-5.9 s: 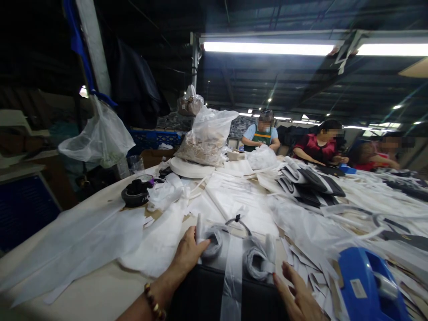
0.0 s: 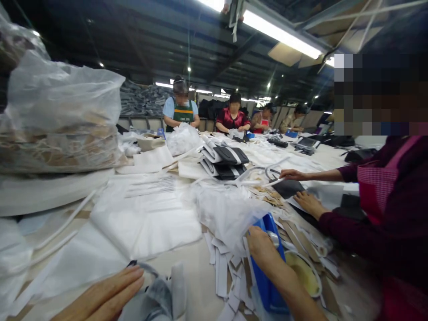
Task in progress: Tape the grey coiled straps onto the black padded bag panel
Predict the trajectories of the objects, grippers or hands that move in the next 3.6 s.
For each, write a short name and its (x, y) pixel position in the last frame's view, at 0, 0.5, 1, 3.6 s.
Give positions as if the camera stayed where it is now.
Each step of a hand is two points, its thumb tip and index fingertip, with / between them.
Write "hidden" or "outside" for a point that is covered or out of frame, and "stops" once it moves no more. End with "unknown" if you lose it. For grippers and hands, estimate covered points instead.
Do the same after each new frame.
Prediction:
right hand: (248, 234)/(244, 235) (237, 224)/(240, 222) (269, 320)/outside outside

